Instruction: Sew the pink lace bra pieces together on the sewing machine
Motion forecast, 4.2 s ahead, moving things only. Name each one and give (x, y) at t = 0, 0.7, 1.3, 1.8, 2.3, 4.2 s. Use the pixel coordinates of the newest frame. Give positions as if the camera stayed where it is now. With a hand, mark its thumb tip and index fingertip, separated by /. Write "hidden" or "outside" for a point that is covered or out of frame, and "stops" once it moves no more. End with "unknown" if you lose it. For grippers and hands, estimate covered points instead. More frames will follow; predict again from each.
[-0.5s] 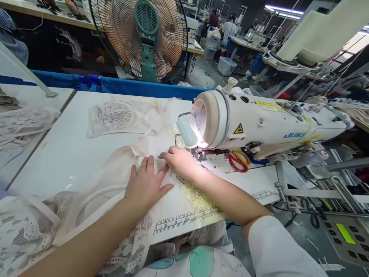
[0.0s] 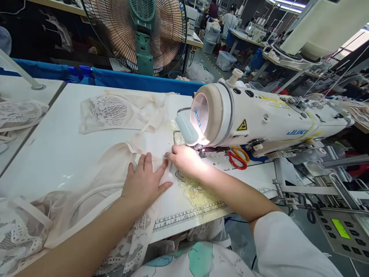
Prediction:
pale pink lace bra: (112, 187) (114, 184) (113, 182) (113, 183) (113, 187) (144, 184)
left hand: (166, 182)/(163, 161) (166, 181)/(163, 161) (166, 181)/(163, 161) (166, 179)/(163, 160) (172, 179)/(166, 160) (178, 156)/(171, 154)
right hand: (173, 159)/(168, 159) (176, 159)/(173, 158) (178, 158)/(175, 158) (215, 172)/(210, 170) (235, 169)/(228, 163) (180, 154)/(178, 158)

